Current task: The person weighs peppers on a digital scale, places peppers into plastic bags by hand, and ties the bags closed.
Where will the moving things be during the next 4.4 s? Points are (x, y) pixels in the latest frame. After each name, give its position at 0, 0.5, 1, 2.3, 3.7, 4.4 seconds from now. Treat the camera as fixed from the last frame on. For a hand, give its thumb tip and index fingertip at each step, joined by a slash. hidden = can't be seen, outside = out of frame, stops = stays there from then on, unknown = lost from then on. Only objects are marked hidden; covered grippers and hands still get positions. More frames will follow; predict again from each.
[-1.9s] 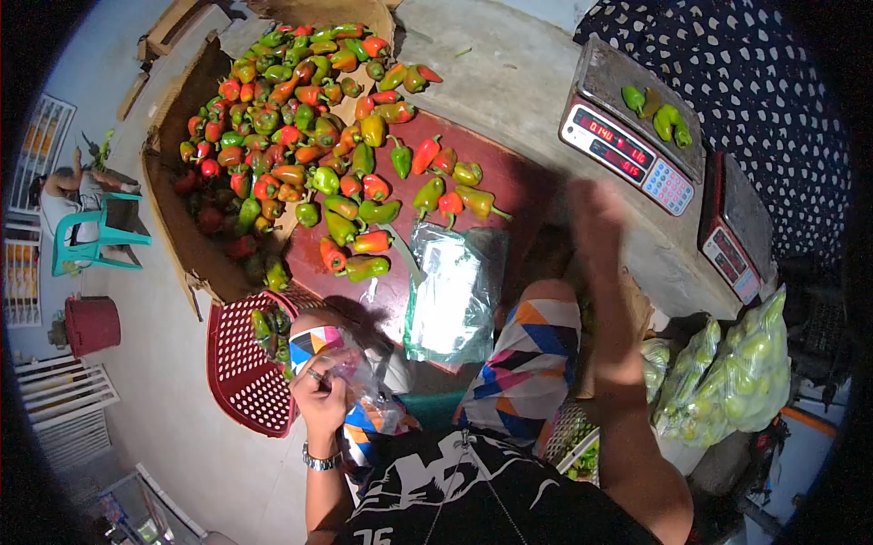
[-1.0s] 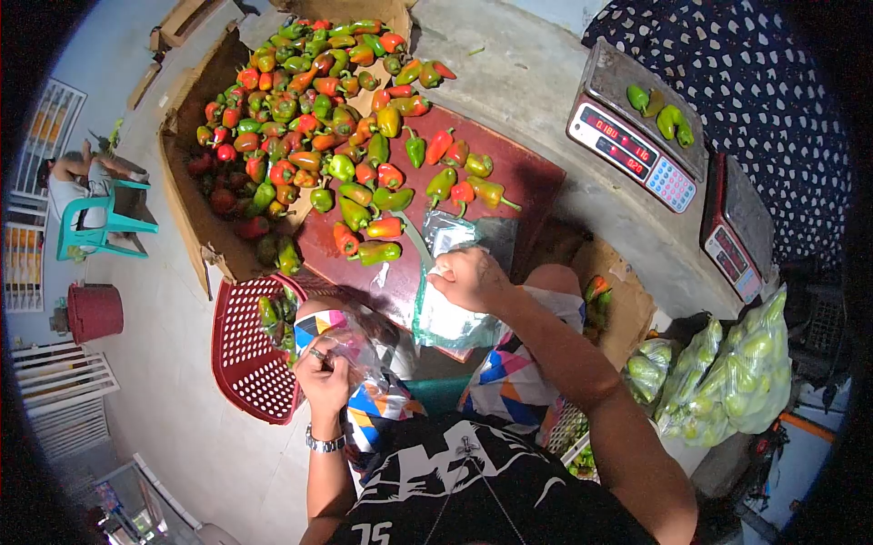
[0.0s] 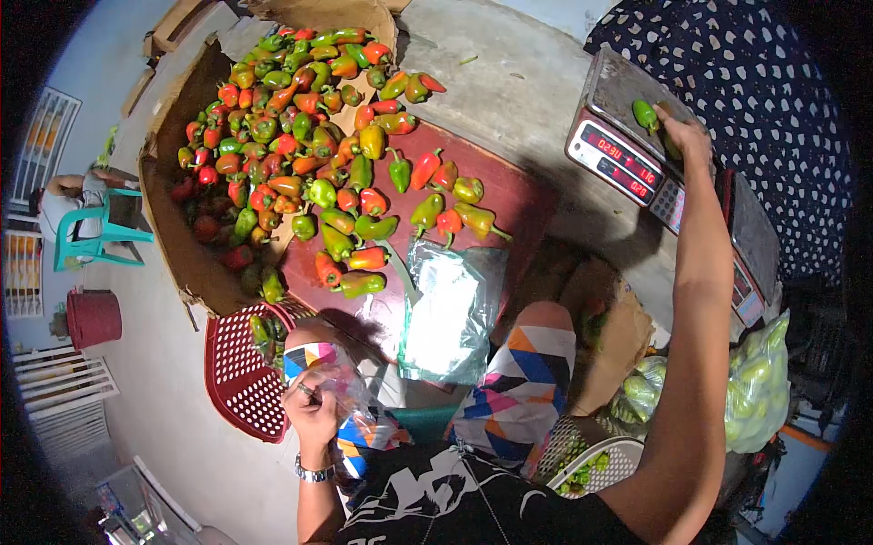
clear plastic bag: (341, 387) (344, 388) (309, 345) (407, 331) (432, 335) (415, 330)
bunch of three green and orange peppers: (672, 140) (673, 125) (699, 173) (442, 417) (445, 393) (460, 396)
left hand: (325, 391)/(331, 378) (327, 392)/(334, 376) (280, 356)/(257, 301) (381, 386)/(414, 332) (430, 383)/(441, 337) (425, 391)/(451, 328)
right hand: (658, 109)/(692, 123) (660, 119)/(691, 123) (731, 169)/(694, 148) (484, 415)/(438, 354) (441, 360)/(429, 359) (461, 379)/(461, 350)

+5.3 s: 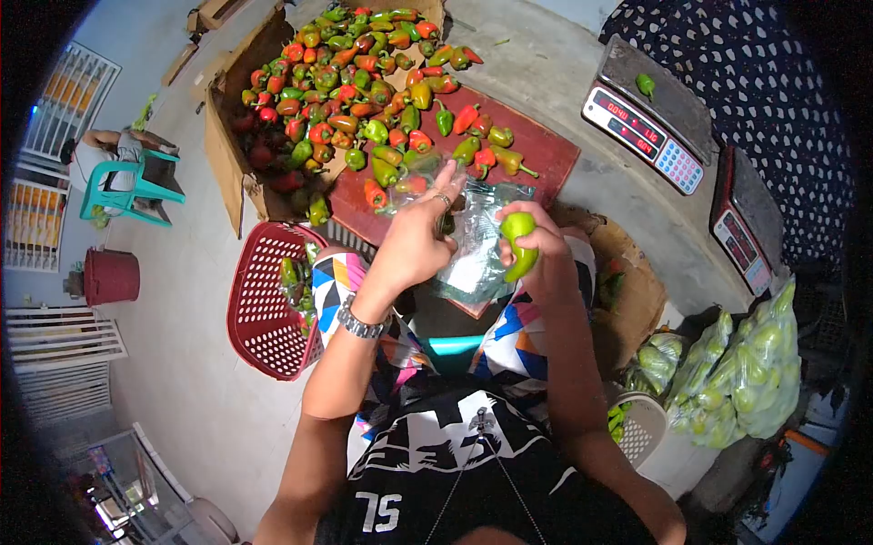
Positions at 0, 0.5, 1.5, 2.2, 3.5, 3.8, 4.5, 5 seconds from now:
clear plastic bag: (426, 191) (458, 208) (468, 234) (457, 171) (447, 192) (430, 192) (427, 224) (431, 191)
bunch of three green and orange peppers: (516, 245) (472, 234) (466, 227) (453, 178) (427, 209) (424, 207) (424, 226) (426, 192)
left hand: (442, 243)/(464, 175) (444, 241)/(475, 189) (435, 227)/(449, 178) (399, 182)/(432, 113) (386, 176)/(430, 122) (376, 192)/(407, 164) (421, 256)/(421, 239) (383, 193)/(392, 150)
right hand: (528, 234)/(507, 209) (481, 215)/(470, 194) (477, 201)/(498, 205) (518, 156)/(528, 151) (492, 181)/(496, 165) (464, 179)/(480, 163) (450, 227)/(440, 203) (482, 195)/(464, 174)

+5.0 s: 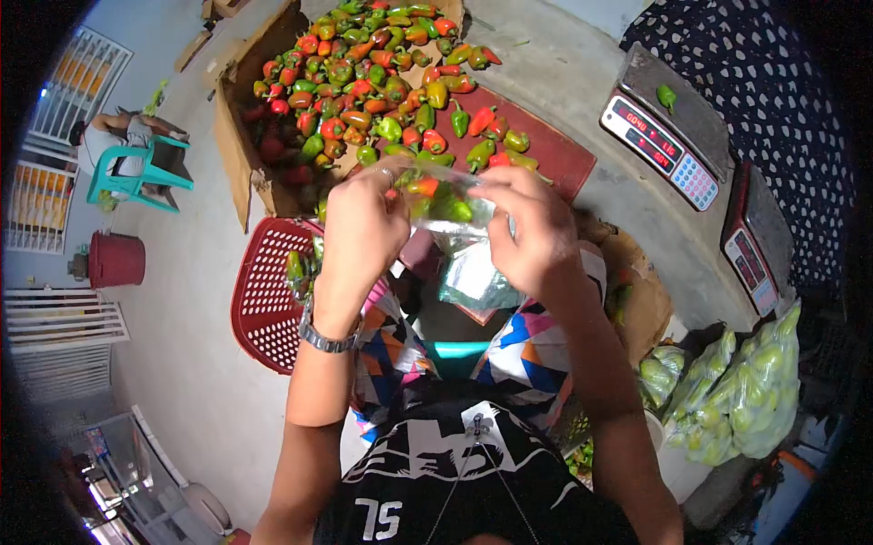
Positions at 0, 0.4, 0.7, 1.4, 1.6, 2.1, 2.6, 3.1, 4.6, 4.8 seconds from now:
clear plastic bag: (445, 202) (449, 210) (448, 196) (451, 217) (461, 220) (446, 254) (437, 290) (446, 314) (518, 172) (568, 297)
bunch of three green and orange peppers: (439, 202) (452, 204) (449, 193) (434, 223) (442, 227) (436, 284) (442, 309) (443, 330) (524, 170) (565, 289)
small green pepper: (666, 97) (669, 93) (647, 73) (452, 234) hidden hidden hidden hidden hidden hidden
left hand: (395, 200)/(406, 155) (405, 225)/(417, 164) (414, 220)/(430, 158) (410, 227)/(435, 166) (400, 225)/(425, 158) (372, 222)/(395, 181) (458, 248)/(458, 229) (441, 255)/(450, 270) (496, 161)/(489, 164) (522, 228)/(527, 235)
right hand: (497, 209)/(481, 187) (656, 90)/(665, 82) (645, 82)/(645, 69) (470, 215)/(493, 204) (511, 226)/(531, 171) (410, 199)/(407, 189) (370, 251)/(342, 228) (448, 91)/(461, 155) (497, 216)/(481, 252) (497, 258)/(491, 284)

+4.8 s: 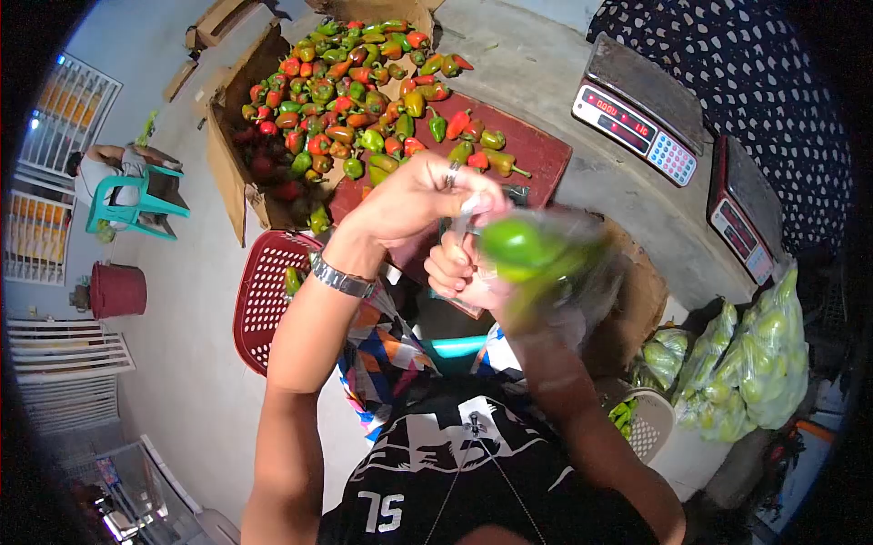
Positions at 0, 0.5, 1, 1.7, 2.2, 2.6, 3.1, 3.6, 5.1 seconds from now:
clear plastic bag: (543, 266) (543, 281) (562, 292) (545, 236) (553, 207) (433, 335) (449, 260) (458, 275) (436, 259)
bunch of three green and orange peppers: (539, 259) (534, 282) (554, 279) (542, 245) (555, 206) (429, 334) (448, 260) (455, 277) (434, 249)
left hand: (487, 203)/(494, 210) (503, 220)/(516, 223) (503, 229)/(518, 229) (462, 221)/(481, 221) (480, 231)/(497, 232) (465, 285)/(478, 279) (447, 228)/(453, 219) (446, 260)/(448, 252) (436, 271)/(438, 259)
right hand: (472, 237)/(470, 265) (513, 244)/(506, 277) (505, 230)/(489, 268) (480, 250)/(455, 266) (475, 257)/(474, 245) (470, 278)/(464, 261) (462, 233)/(463, 225) (470, 236)/(470, 225) (449, 260)/(457, 270)

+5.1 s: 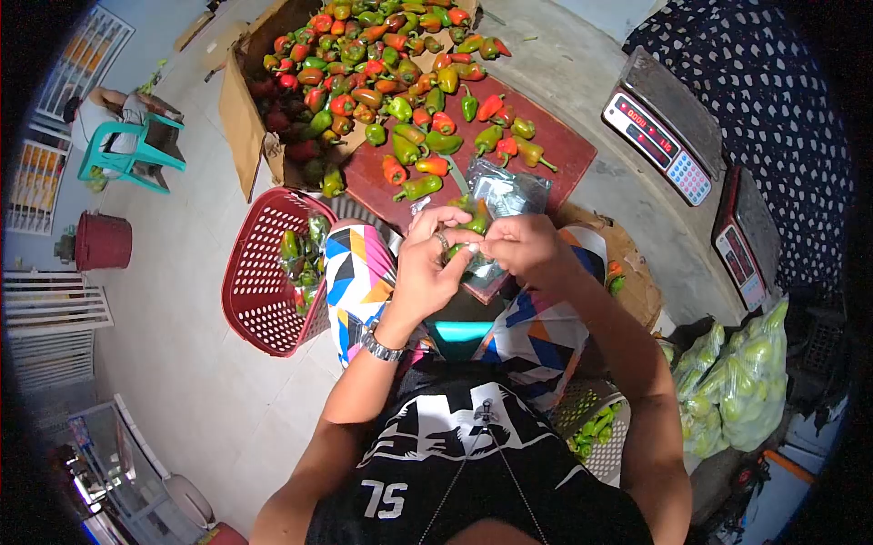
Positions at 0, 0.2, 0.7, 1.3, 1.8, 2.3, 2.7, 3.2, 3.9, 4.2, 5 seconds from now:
clear plastic bag: (471, 238) (476, 266) (470, 256) (467, 254) (466, 250) (481, 237) (482, 238) (483, 242) (480, 242) (481, 241) (480, 248)
bunch of three green and orange peppers: (471, 228) (475, 273) (468, 260) (468, 255) (466, 251) (483, 231) (483, 233) (483, 238) (481, 235) (483, 232) (484, 245)
left hand: (469, 251)/(475, 239) (470, 250)/(475, 238) (460, 229)/(461, 221) (459, 233)/(460, 225) (459, 233)/(459, 234) (460, 231)/(462, 231) (462, 251)/(467, 250) stops
right hand: (485, 242)/(491, 253) (486, 233)/(487, 253) (466, 243)/(471, 228) (469, 237)/(472, 227) (469, 239)/(476, 232) (465, 245)/(472, 239) (474, 247)/(477, 243) (474, 255)/(483, 250) (475, 258)/(480, 246) stops

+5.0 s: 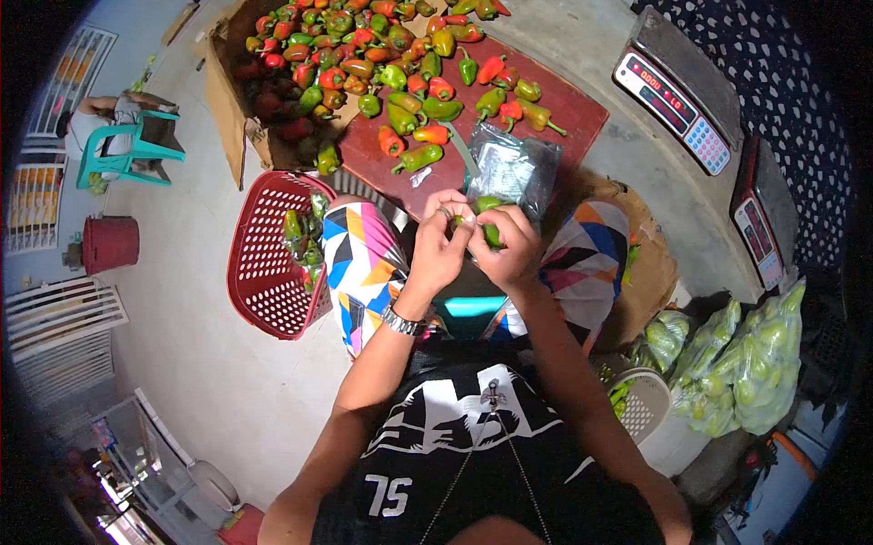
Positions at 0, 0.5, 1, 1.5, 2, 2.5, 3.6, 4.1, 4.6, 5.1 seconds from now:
clear plastic bag: (484, 222) (486, 224) (487, 223) (486, 221) (479, 231) (484, 232) (481, 246) (491, 238) stops
bunch of three green and orange peppers: (488, 219) (490, 222) (488, 215) (486, 213) (473, 223) (483, 232) (479, 242) (490, 233) stops
left hand: (469, 225)/(470, 219) (470, 236)/(469, 226) (470, 226)/(471, 230) (469, 222)/(469, 224) (479, 229)/(480, 209) (480, 209)/(480, 203) (481, 224)/(487, 213) (493, 213)/(494, 206) (496, 220)/(494, 211) (499, 227)/(497, 210)
right hand: (477, 228)/(484, 217) (479, 233)/(484, 226) (482, 236)/(485, 225) (478, 242)/(476, 226) (488, 218)/(495, 212) (501, 214)/(498, 203) (494, 218)/(494, 210) (505, 210)/(509, 200) (502, 216)/(507, 212) (504, 209)/(519, 218)

